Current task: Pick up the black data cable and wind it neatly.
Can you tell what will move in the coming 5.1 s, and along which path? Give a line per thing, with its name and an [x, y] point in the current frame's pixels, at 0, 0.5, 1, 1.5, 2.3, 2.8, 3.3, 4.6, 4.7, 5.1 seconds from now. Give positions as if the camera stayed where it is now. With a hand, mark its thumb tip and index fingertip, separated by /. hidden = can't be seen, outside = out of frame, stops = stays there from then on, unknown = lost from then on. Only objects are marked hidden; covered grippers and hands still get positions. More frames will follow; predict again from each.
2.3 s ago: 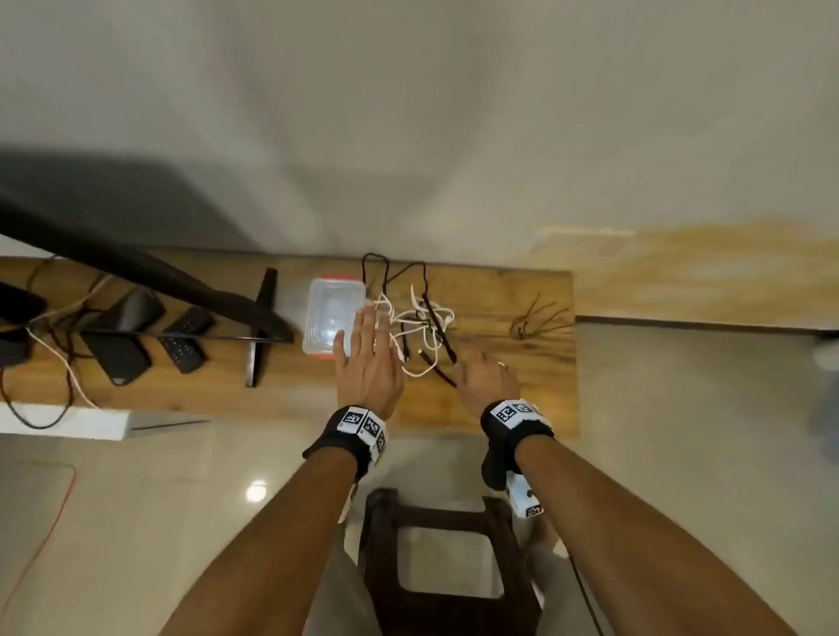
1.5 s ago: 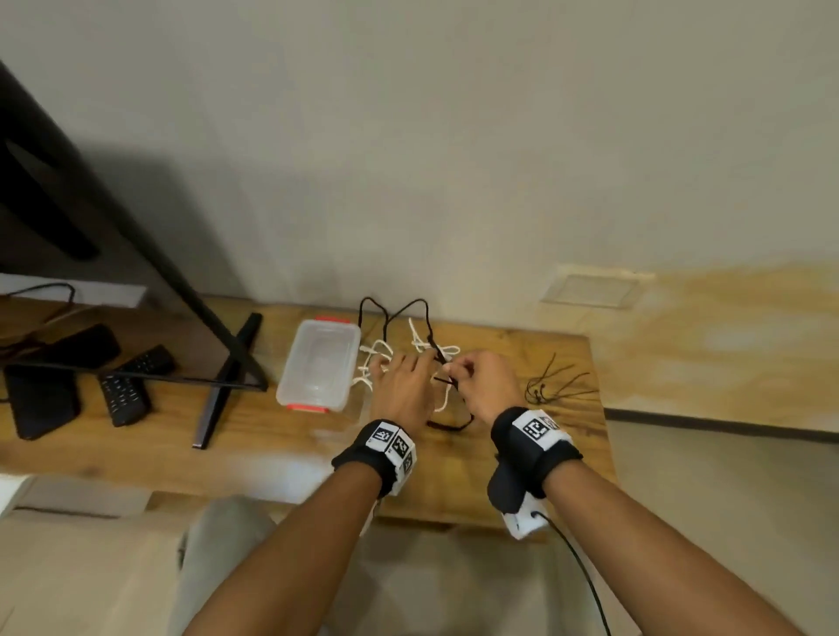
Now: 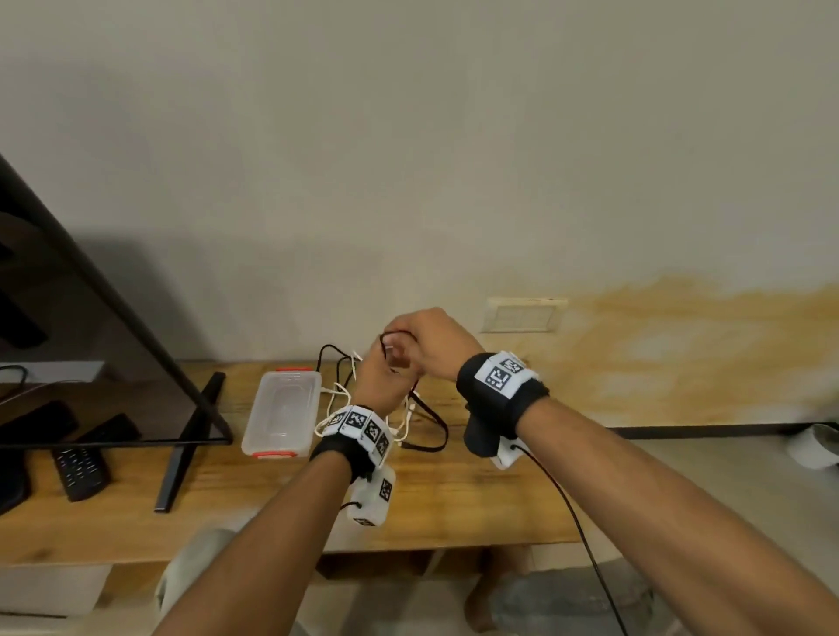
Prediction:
long black data cable: [391, 336] [364, 252] [490, 208] [391, 312] [434, 329] [372, 399] [415, 346] [406, 352] [387, 334] [407, 342]
left hand: [419, 366]/[407, 349] [386, 369]/[392, 370] [355, 365]/[366, 381] [363, 288]/[382, 294] [401, 345]/[415, 367] [375, 337]/[387, 324] [410, 332]/[437, 350] [417, 323]/[437, 330] [395, 309]/[413, 306] [407, 326]/[428, 336]
right hand: [389, 335]/[384, 343] [395, 187]/[382, 205] [665, 95]/[637, 106] [470, 428]/[458, 438] [444, 334]/[431, 326] [366, 418]/[363, 421] [432, 341]/[420, 340] [426, 332]/[418, 329] [405, 344]/[392, 352] [430, 320]/[431, 321]

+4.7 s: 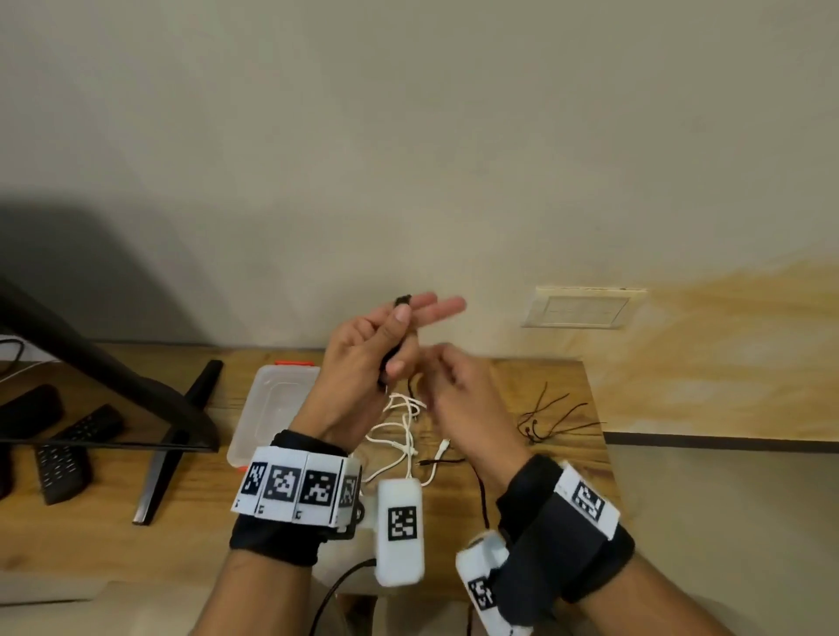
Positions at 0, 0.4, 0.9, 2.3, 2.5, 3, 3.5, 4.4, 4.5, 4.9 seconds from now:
long black data cable: [393, 344] [420, 359] [389, 305] [397, 321] [409, 331] [431, 343] [421, 331] [402, 352] [397, 353] [403, 377]
left hand: [406, 309]/[432, 303] [423, 334]/[451, 348] [404, 305]/[417, 296] [408, 336]/[417, 316] [415, 338]/[426, 330] [443, 346]/[453, 348] [423, 322]/[436, 345] [390, 319]/[406, 350] [384, 321]/[398, 347] [402, 340]/[412, 368]
right hand: [420, 356]/[402, 366] [455, 327]/[456, 328] [398, 380]/[374, 363] [422, 405]/[414, 413] [441, 383]/[428, 380] [478, 333]/[454, 324] [442, 336]/[432, 317] [413, 330]/[400, 315] [408, 332]/[399, 317] [411, 358]/[397, 343]

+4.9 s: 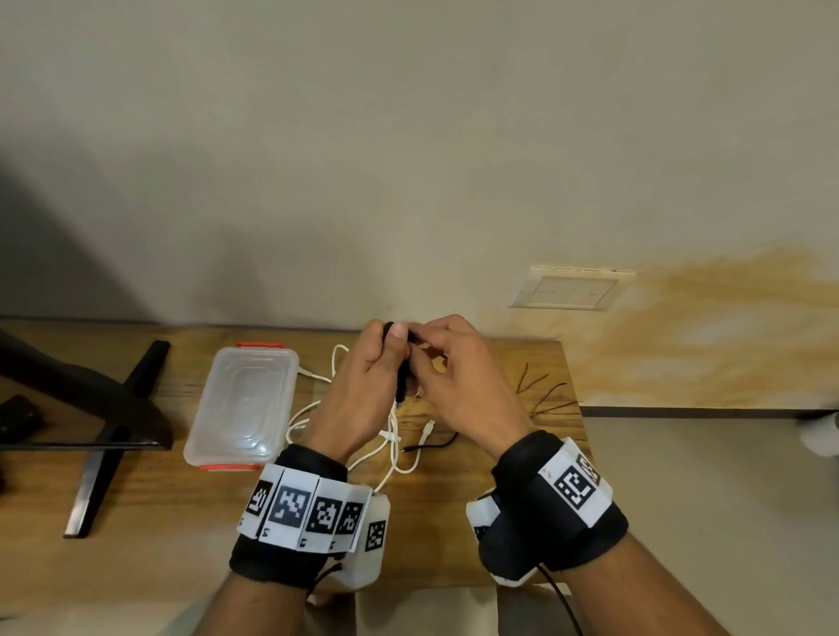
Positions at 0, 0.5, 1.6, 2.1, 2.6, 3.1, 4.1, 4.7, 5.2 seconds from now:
long black data cable: [401, 362] [421, 364] [379, 396] [430, 405] [444, 407] [471, 393] [461, 374] [459, 373] [489, 389]
black twist tie: hidden hidden hidden hidden hidden hidden [531, 409] [529, 404] [513, 354]
left hand: [402, 321]/[411, 352] [427, 335]/[413, 330] [357, 337]/[392, 412] [407, 339]/[451, 388] [448, 343]/[477, 387] [477, 361]/[475, 368] [451, 360]/[456, 366] [449, 359]/[455, 365] [483, 371]/[487, 385]
right hand: [410, 341]/[391, 324] [433, 349]/[411, 327] [519, 373]/[522, 368] [489, 390]/[483, 372] [447, 390]/[436, 370] [479, 369]/[473, 353] [529, 426]/[524, 419] [532, 410]/[527, 407] [516, 354]/[512, 350]

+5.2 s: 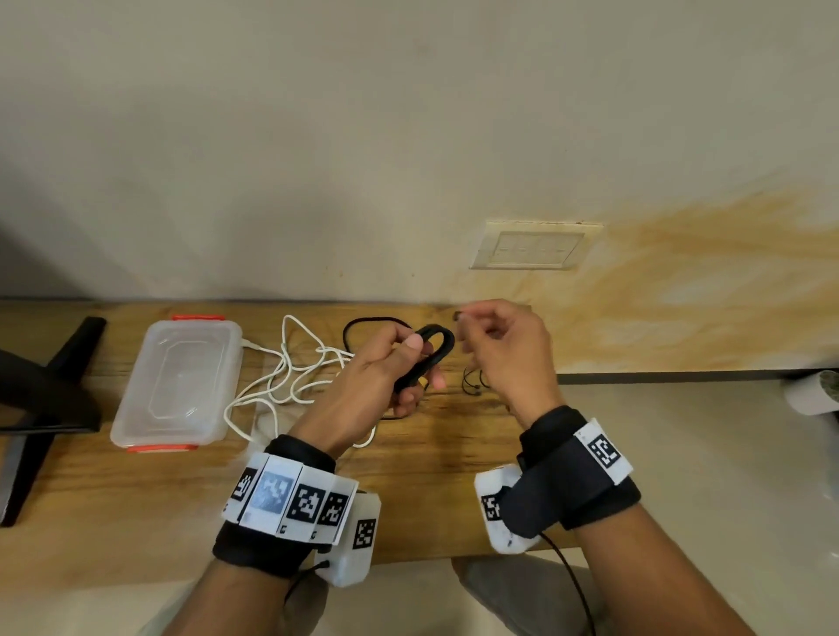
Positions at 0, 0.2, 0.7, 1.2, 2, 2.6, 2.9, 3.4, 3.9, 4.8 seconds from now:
long black data cable: [425, 355] [439, 362] [433, 353] [409, 327] [395, 327] [395, 332] [387, 326] stops
black twist tie: [459, 317] [473, 374] [470, 380] [429, 343] [409, 326] [413, 312] [397, 321] stops
left hand: [417, 335]/[425, 350] [436, 341]/[439, 348] [424, 335]/[413, 323] [399, 321]/[395, 318] [402, 322]/[389, 329] [401, 326]/[391, 337] [390, 321]/[380, 329] [388, 324]/[380, 327] stops
right hand: [462, 318]/[457, 314] [436, 331]/[434, 327] [433, 358]/[415, 330] [426, 350]/[433, 321] [409, 334]/[404, 323] [418, 318]/[421, 309] [404, 332]/[401, 327] stops

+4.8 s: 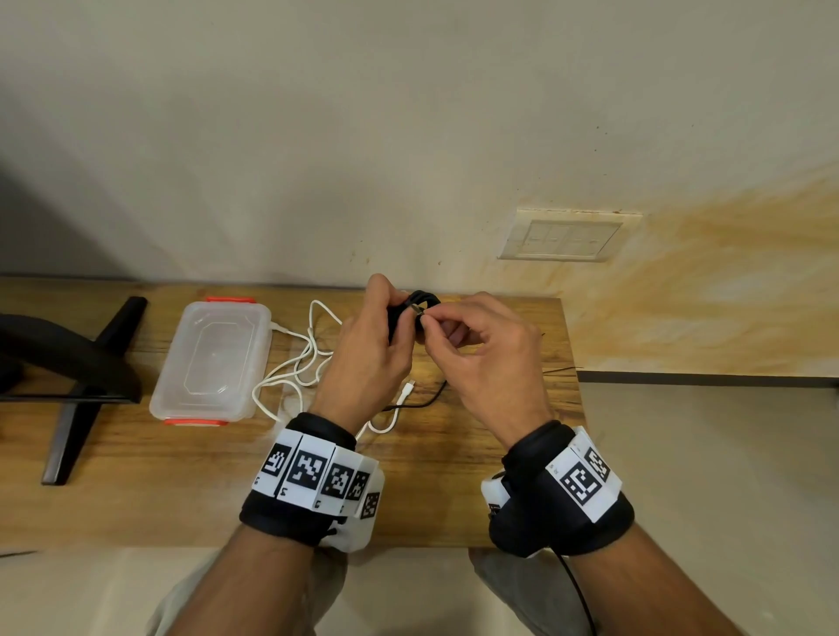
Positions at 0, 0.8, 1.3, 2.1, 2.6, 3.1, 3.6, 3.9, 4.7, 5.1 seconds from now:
long black data cable: [412, 311] [412, 311] [413, 311] [419, 320] [416, 313] [418, 316] [422, 323] [428, 332] [409, 335] [416, 341]
black twist tie: [419, 309] [418, 310] [420, 311] [423, 313] [422, 311] [425, 302] [423, 294] [430, 323] [428, 336] [441, 331]
left hand: [412, 310]/[401, 310] [413, 312]/[403, 311] [414, 311]/[403, 310] [425, 319]/[416, 321] [421, 314]/[413, 315] [428, 315]/[417, 317] [431, 316]/[425, 320] [434, 323]/[430, 325] [411, 325]/[412, 328] [446, 347]/[433, 317]
right hand: [430, 321]/[426, 316] [426, 320]/[423, 318] [428, 321]/[425, 320] [425, 316]/[423, 295] [425, 316]/[425, 312] [431, 312]/[430, 307] [434, 306]/[434, 298] [433, 315]/[431, 306] [453, 336]/[439, 326] [457, 329]/[455, 309]

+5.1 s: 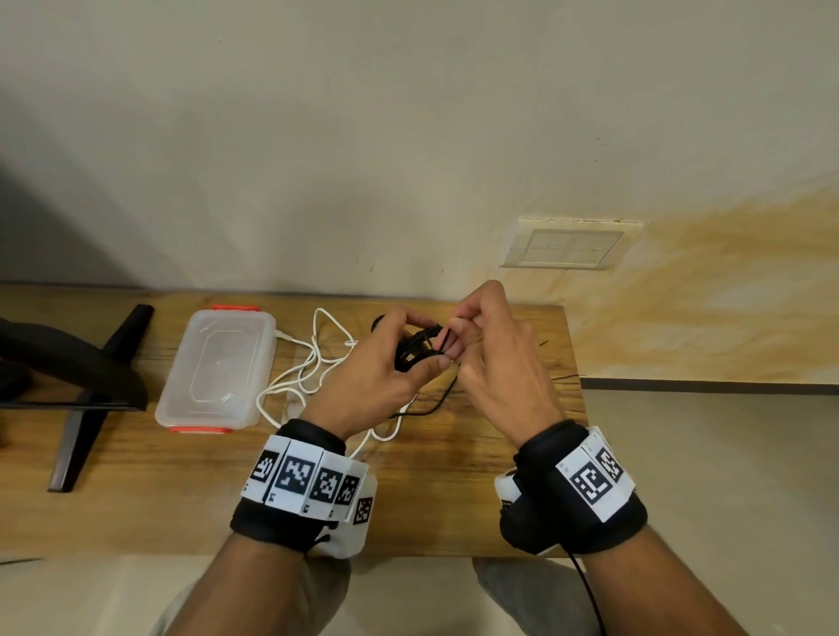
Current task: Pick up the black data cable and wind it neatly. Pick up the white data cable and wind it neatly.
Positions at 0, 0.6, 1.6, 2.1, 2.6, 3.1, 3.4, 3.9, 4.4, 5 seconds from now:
long black data cable: [418, 349] [426, 355] [422, 372] [392, 358] [241, 361] [231, 451] [245, 446] [225, 458] [204, 471] [204, 471]
white data cable: [309, 370] [309, 370] [309, 370] [309, 370] [309, 370] [309, 370] [297, 370] [311, 345] [352, 258] [369, 295]
black twist tie: [443, 340] [450, 337] [437, 352] [410, 350] [258, 318] [201, 432] [222, 433] stops
left hand: [449, 356]/[436, 326] [448, 362]/[447, 357] [436, 364]/[434, 376] [402, 359]/[403, 363] [257, 350]/[254, 351] [228, 453]/[221, 447] [230, 439]/[235, 431] [281, 312]/[251, 262] [334, 285]/[350, 285] [300, 318]/[290, 277]
right hand: [460, 337]/[457, 317] [463, 327]/[450, 312] [446, 309]/[441, 296] [422, 344]/[423, 335] [409, 331]/[411, 333] [277, 448]/[289, 413] [288, 393]/[299, 409] [360, 284]/[347, 277] [418, 223]/[393, 215] [524, 216]/[523, 259]

